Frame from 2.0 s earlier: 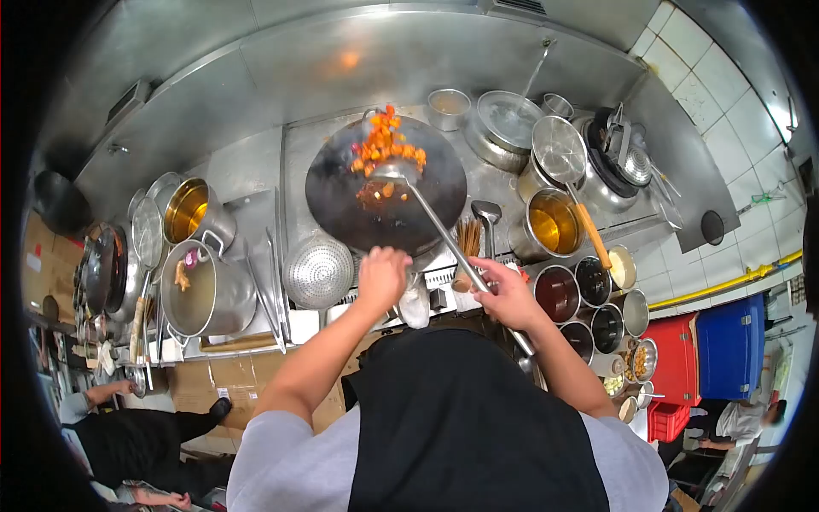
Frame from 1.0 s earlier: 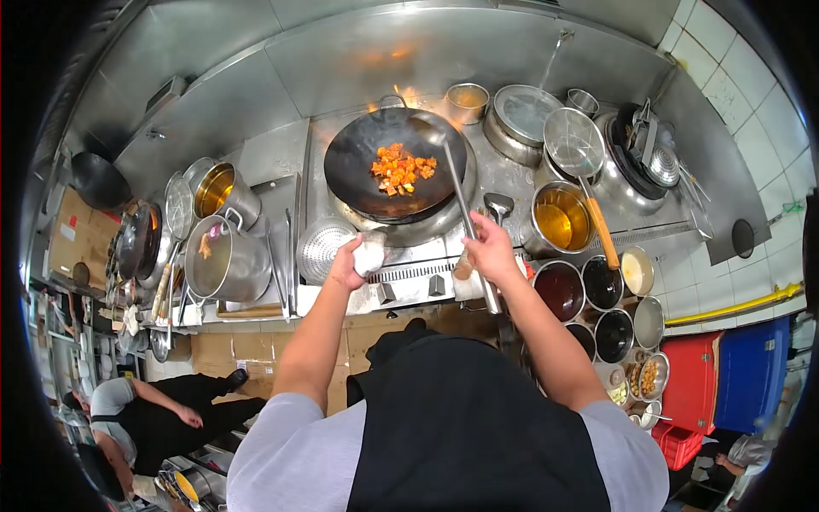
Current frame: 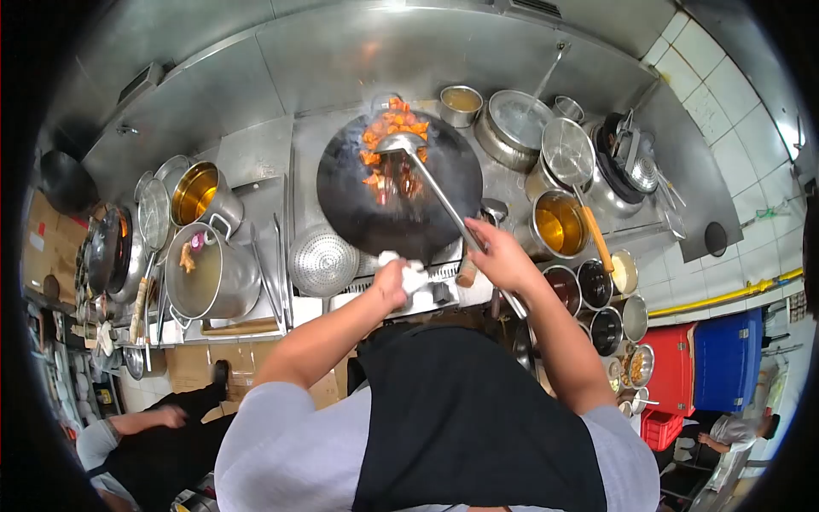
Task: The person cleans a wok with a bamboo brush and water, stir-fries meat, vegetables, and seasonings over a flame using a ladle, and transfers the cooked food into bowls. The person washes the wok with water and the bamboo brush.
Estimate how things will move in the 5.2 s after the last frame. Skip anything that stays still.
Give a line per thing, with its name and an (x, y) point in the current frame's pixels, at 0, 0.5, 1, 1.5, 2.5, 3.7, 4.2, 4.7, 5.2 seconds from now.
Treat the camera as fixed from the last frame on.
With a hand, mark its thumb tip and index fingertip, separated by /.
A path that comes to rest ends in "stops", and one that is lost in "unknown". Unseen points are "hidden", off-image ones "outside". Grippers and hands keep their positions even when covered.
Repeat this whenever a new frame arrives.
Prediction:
black wok: (398, 186) (399, 172) (402, 194) (399, 176) (416, 154) (421, 237) (490, 472) outside outside
long steel ladle: (445, 205) (462, 238) (480, 260) (473, 240) (534, 170) (454, 322) outside outside outside
white cloth: (409, 275) (414, 244) (416, 260) (410, 263) (404, 245) (359, 320) (382, 451) (350, 499) (343, 486)
orange stir-fried meat and vegetables: (393, 134) (396, 174) (395, 177) (406, 143) (404, 149) (432, 223) (533, 446) outside outside
left hand: (407, 258)/(413, 258) (407, 224)/(415, 227) (408, 236)/(417, 239) (406, 249)/(416, 248) (402, 222)/(416, 222) (368, 302)/(371, 296) (397, 437)/(401, 436) (369, 493)/(369, 492) (365, 482)/(365, 481)
right hand: (472, 253)/(468, 219) (495, 278)/(484, 249) (520, 308)/(504, 274) (510, 295)/(499, 262) (538, 271)/(553, 233) (470, 387)/(459, 357) outside outside outside

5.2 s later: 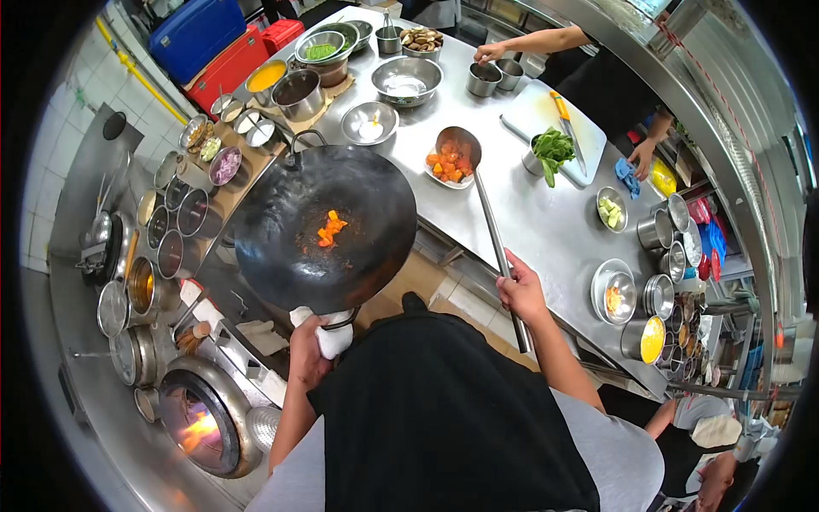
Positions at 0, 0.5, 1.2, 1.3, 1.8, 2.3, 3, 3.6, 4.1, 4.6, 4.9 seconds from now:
black wok: (325, 228) (315, 242) (310, 253) (308, 255) (322, 281) (325, 255) (312, 258) (302, 246) (202, 337) (195, 423) (193, 429)
long steel ladle: (490, 220) (493, 218) (386, 248) (365, 268) (401, 276) (495, 220) (507, 206) (436, 154) (235, 285) (113, 405) (156, 395)
white cloth: (331, 337) (322, 345) (335, 343) (337, 338) (332, 354) (329, 344) (333, 347) (325, 337) (271, 385) (228, 395) (219, 402)
left hand: (323, 317)/(330, 313) (314, 327)/(322, 323) (319, 326)/(324, 323) (321, 321)/(325, 318) (322, 340)/(327, 336) (322, 324)/(325, 318) (322, 328)/(328, 320) (310, 317)/(322, 309) (252, 385)/(250, 371) (216, 404)/(215, 399) (208, 415)/(208, 407)
right hand: (498, 281)/(503, 251) (502, 280)/(510, 245) (426, 297)/(416, 265) (410, 304)/(396, 274) (484, 331)/(455, 301) (512, 282)/(514, 249) (537, 277)/(534, 243) (497, 260)/(486, 213) (324, 281)/(288, 270) (146, 397)/(122, 383) (188, 374)/(169, 373)

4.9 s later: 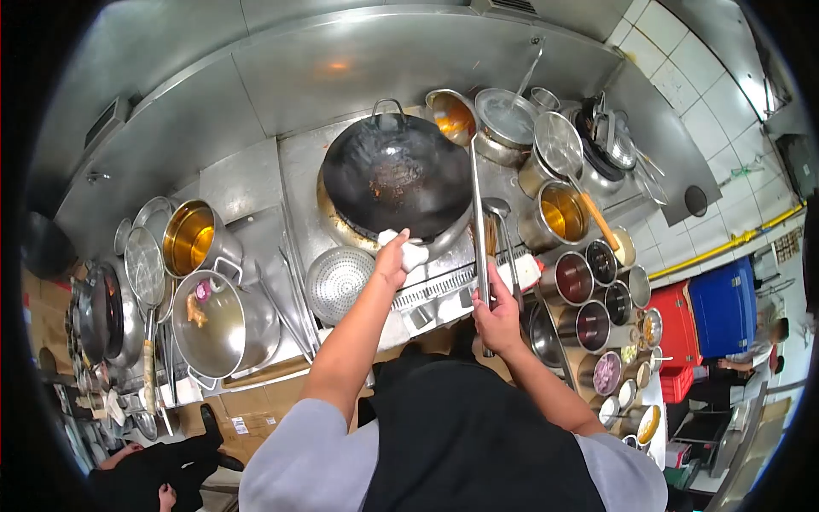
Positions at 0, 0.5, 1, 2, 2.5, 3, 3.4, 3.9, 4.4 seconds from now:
long steel ladle: (477, 211) (479, 128) (533, 108) (531, 92) (529, 97) (538, 130) (557, 136) (559, 210) (496, 152)
white cloth: (411, 253) (435, 290) (445, 300) (487, 282) stops
left hand: (406, 230)/(413, 234) (447, 277)/(440, 268) (464, 310)/(448, 289) (750, 284)/(757, 235) (683, 280)/(671, 245) (531, 276)/(515, 257) (457, 255)/(440, 223) (465, 272)/(445, 231) (464, 293)/(457, 292)
right hand: (477, 299)/(490, 261) (487, 158)/(485, 138) (527, 125)/(522, 124) (549, 93)/(554, 95) (532, 83)/(536, 83) (534, 124)/(531, 123) (581, 149)/(575, 148) (605, 228)/(583, 221) (501, 188)/(506, 164)

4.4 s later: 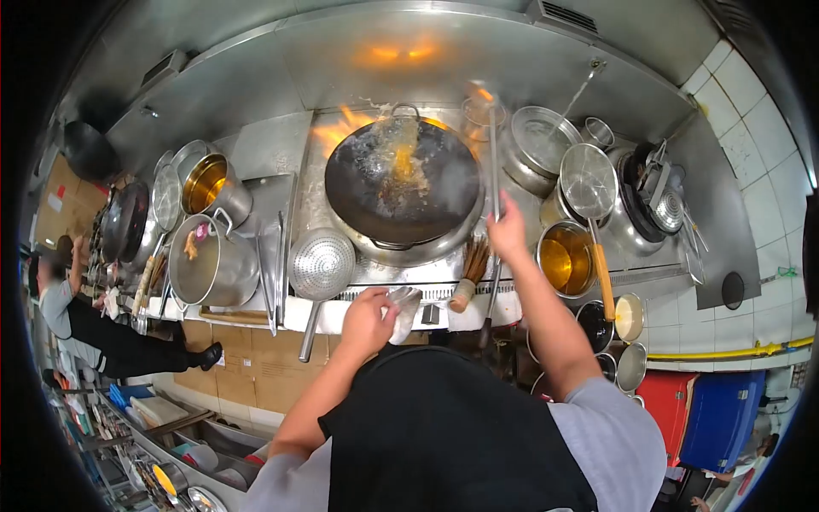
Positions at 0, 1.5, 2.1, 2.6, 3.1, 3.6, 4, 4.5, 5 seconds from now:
long steel ladle: (494, 173) (355, 233) (388, 254) (373, 243) (332, 207) (317, 224) (308, 239) (295, 251) (287, 264)
bamboo brush: (470, 274) (471, 275) (407, 206) (403, 193) (445, 186) (402, 121) (404, 158) (403, 187) (373, 121)
left hand: (395, 309)/(390, 306) (375, 257)/(368, 239) (380, 248)/(398, 249) (362, 242)/(374, 242) (290, 291)/(296, 257) (295, 307)/(293, 267) (295, 327)/(289, 285) (286, 338)/(281, 301) (276, 354)/(272, 320)
right hand: (489, 213)/(503, 188) (454, 294)/(477, 279) (448, 191)/(435, 179) (434, 194)/(425, 182) (464, 172)/(464, 172) (437, 178)/(429, 133) (424, 202)/(423, 162) (418, 199)/(411, 179) (404, 158)/(394, 134)

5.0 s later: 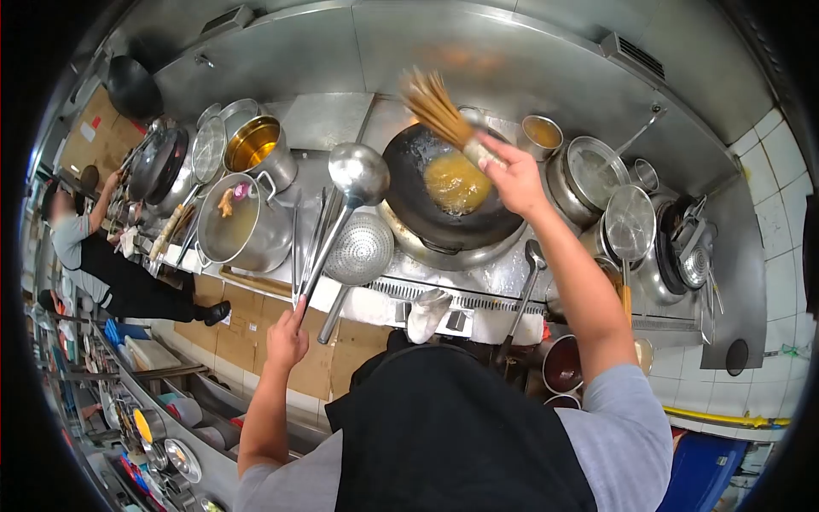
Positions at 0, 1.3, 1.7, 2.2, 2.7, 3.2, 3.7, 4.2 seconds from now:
long steel ladle: (328, 243) (350, 276) (350, 259) stops
white cloth: (427, 316) (427, 316) (427, 316) (429, 311) (396, 292) (400, 281) (440, 257) (390, 253)
bamboo brush: (450, 122) (421, 166) (434, 170) (442, 190) (442, 200) (429, 201) (549, 184) (531, 306)
left hand: (298, 331)/(302, 296) (357, 335)/(343, 302) (411, 319)/(391, 283) (432, 315)/(428, 291) (382, 278)/(400, 277) (388, 259)/(406, 264) (442, 244)/(441, 240) (399, 239)/(399, 230)
right hand: (477, 167)/(471, 140) (428, 194)/(429, 176) (444, 181)/(452, 177) (448, 200)/(459, 194) (455, 213)/(460, 210) (440, 209)/(441, 202) (565, 211)/(571, 201) (540, 323)/(536, 318)

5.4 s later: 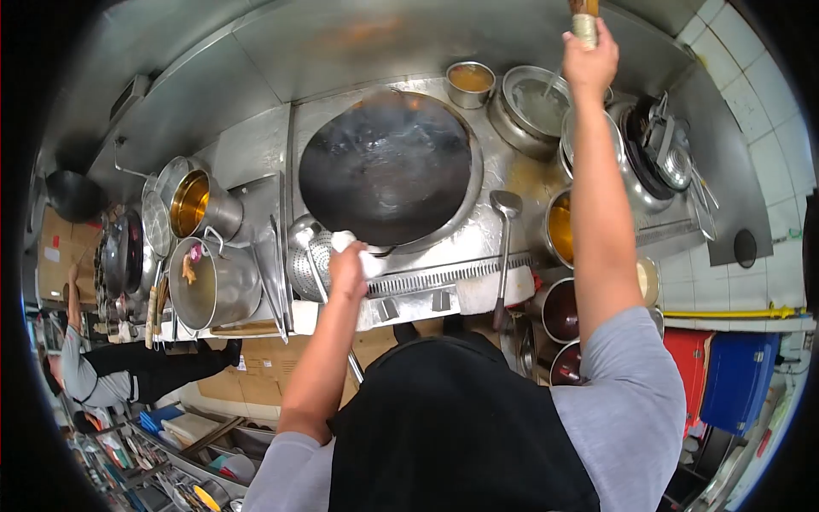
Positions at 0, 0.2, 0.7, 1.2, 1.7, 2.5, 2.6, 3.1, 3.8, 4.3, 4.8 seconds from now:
black wok: (385, 170) (392, 162) (392, 163) (390, 162) (391, 161) (391, 161) (391, 161) (391, 161) (415, 198) (401, 168) (379, 169)
long steel ladle: (319, 282) (319, 282) (319, 282) (319, 282) (319, 282) (329, 292) (326, 299) (292, 167) (613, 291) (607, 303) (477, 247)
white cloth: (362, 259) (389, 248) (392, 249) (393, 248) (393, 273) (407, 309) stops
bamboo brush: (584, 18) (462, 85) (468, 51) (438, 102) (385, 216) (465, 103) (493, 121) (478, 254) stops
left hand: (364, 242)/(361, 239) (384, 231)/(386, 229) (384, 234)/(387, 231) (387, 231)/(391, 231) (390, 260)/(387, 252) (368, 355)/(359, 350) (358, 356)/(356, 353) (367, 299)/(356, 281) (429, 256)/(418, 264) (412, 245)/(404, 246) (402, 262)/(394, 231)
right hand: (568, 32)/(601, 20) (460, 123)/(473, 103) (464, 94)/(472, 71) (451, 125)/(450, 104) (418, 220)/(405, 205) (461, 150)/(465, 125) (478, 156)/(498, 132) (436, 286)/(447, 234) (595, 354)/(607, 322) (609, 367)/(604, 335) (496, 303)/(479, 271)

